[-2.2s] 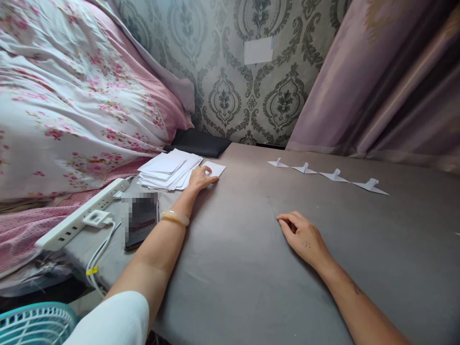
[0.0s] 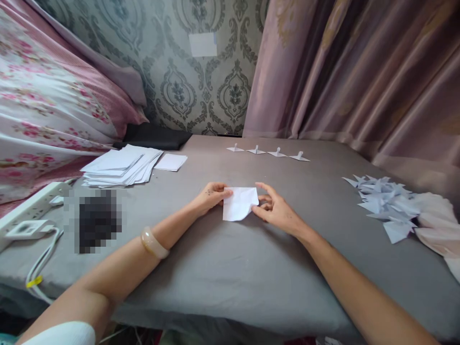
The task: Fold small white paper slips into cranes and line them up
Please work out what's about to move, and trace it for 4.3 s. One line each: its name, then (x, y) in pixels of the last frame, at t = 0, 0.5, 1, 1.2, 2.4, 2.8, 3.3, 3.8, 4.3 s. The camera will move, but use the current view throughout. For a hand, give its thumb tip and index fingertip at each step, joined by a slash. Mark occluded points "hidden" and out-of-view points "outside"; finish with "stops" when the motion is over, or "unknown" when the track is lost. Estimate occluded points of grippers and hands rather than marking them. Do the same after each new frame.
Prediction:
small white paper slip: (239, 202) (237, 202) (239, 199) (239, 199) (243, 199) (245, 199) (250, 194) (245, 204) (236, 200)
left hand: (236, 192)/(233, 194) (232, 197)/(231, 193) (230, 198)/(222, 206) (230, 200)/(222, 205) (239, 208)/(241, 208) (239, 206)/(237, 212) (242, 189)/(241, 196) (245, 191)/(244, 195) (235, 183)/(235, 190)
right hand: (255, 207)/(255, 186) (251, 211)/(247, 213) (251, 202)/(257, 212) (250, 203)/(256, 211) (260, 211)/(246, 214) (267, 203)/(258, 203) (247, 197)/(244, 193) (243, 204)/(241, 212) (240, 210)/(239, 209)

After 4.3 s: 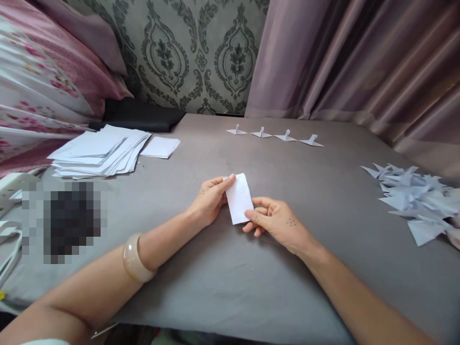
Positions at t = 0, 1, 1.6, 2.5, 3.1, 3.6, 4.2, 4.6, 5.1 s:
small white paper slip: (239, 198) (252, 193) (254, 187) (252, 187) (252, 187) (251, 184) (252, 187) (251, 187) (247, 187)
left hand: (238, 176)/(238, 184) (235, 198)/(250, 193) (246, 193)/(246, 195) (245, 189)/(242, 193) (248, 201)/(247, 202) (244, 203)/(252, 195) (249, 197)/(247, 196) (244, 193)/(245, 193) (243, 194)/(240, 197)
right hand: (244, 210)/(242, 207) (258, 202)/(255, 196) (261, 198)/(258, 199) (257, 189)/(262, 197) (258, 190)/(262, 191) (259, 192)/(247, 185) (266, 187)/(261, 183) (263, 198)/(253, 189) (252, 200)/(250, 195)

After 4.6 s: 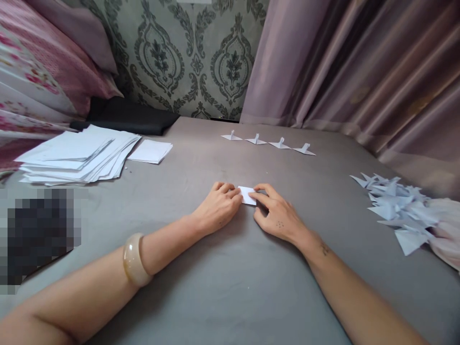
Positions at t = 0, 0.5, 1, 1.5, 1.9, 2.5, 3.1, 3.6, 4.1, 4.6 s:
left hand: (240, 202)/(240, 202) (238, 204)/(235, 206) (233, 197)/(232, 201) (232, 195)/(230, 199) (232, 194)/(229, 199) (233, 195)/(228, 200) (230, 193)/(227, 202) (228, 196)/(227, 202) (226, 198)/(227, 193) (225, 195)/(236, 196)
right hand: (259, 207)/(248, 198) (248, 210)/(245, 205) (252, 198)/(249, 202) (251, 196)/(253, 203) (252, 195)/(254, 203) (255, 196)/(253, 198) (247, 210)/(239, 204) (247, 210)/(238, 203) (245, 212)/(234, 200) (248, 212)/(234, 202)

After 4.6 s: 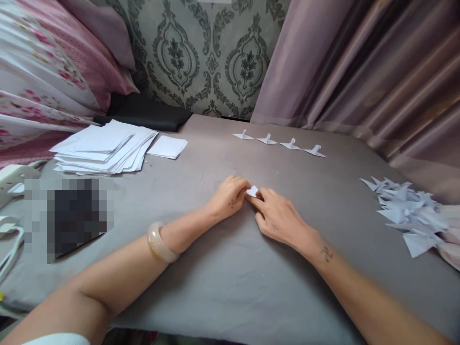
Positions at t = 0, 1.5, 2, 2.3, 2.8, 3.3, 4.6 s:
small white paper slip: (252, 191) (271, 193) (271, 196) (268, 194) (268, 195) (265, 200) (270, 195)
left hand: (239, 192)/(249, 193) (266, 196)/(262, 196) (269, 197)/(266, 192) (266, 195)/(263, 190) (265, 186)/(266, 187) (267, 195)/(266, 202) (265, 186)/(258, 192)
right hand: (261, 208)/(247, 199) (272, 201)/(276, 181) (272, 200)/(269, 202) (274, 198)/(266, 200) (270, 201)/(272, 207) (284, 189)/(280, 191) (271, 193)/(267, 189)

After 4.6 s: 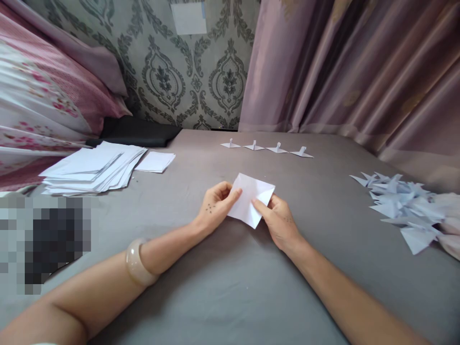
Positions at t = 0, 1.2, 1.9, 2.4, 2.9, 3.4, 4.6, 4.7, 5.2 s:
small white paper slip: (251, 199) (239, 197) (243, 193) (244, 192) stops
left hand: (243, 190)/(239, 197) (244, 218)/(245, 207) (242, 203)/(240, 206) (243, 200)/(240, 204) (243, 202)/(240, 203) (244, 203)/(239, 203) (242, 203)/(244, 207) (240, 205)/(245, 209) (242, 213)/(250, 210)
right hand: (251, 197)/(249, 193) (260, 210)/(249, 208) (258, 206)/(256, 211) (257, 205)/(257, 209) (260, 205)/(261, 208) (259, 206)/(248, 206) (259, 213)/(242, 210) (260, 212)/(246, 211) (261, 205)/(265, 217)

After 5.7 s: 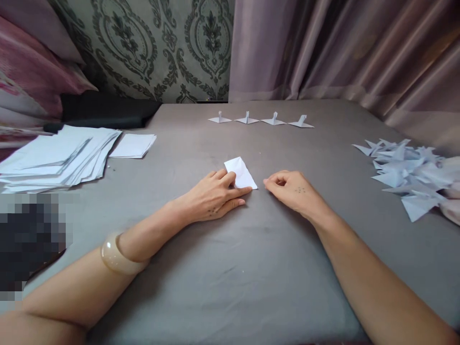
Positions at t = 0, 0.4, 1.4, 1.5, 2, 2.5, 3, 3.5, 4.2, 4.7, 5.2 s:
left hand: (244, 203)/(253, 191) (249, 202)/(253, 188) (237, 188)/(234, 190) (238, 188)/(235, 189) (238, 182)/(236, 183) (239, 184)/(237, 177) (224, 184)/(233, 183) (238, 187)/(240, 188) (238, 194)/(249, 189) (251, 201)/(257, 187) (236, 181)/(236, 166)
right hand: (267, 181)/(270, 193) (259, 181)/(260, 188) (256, 187)/(254, 189) (255, 187)/(253, 189) (254, 183)/(257, 188) (257, 187)/(244, 189) (256, 192)/(241, 190) (256, 193)/(241, 193) (257, 183)/(260, 191) (269, 178)/(266, 178) (257, 178)/(252, 179)

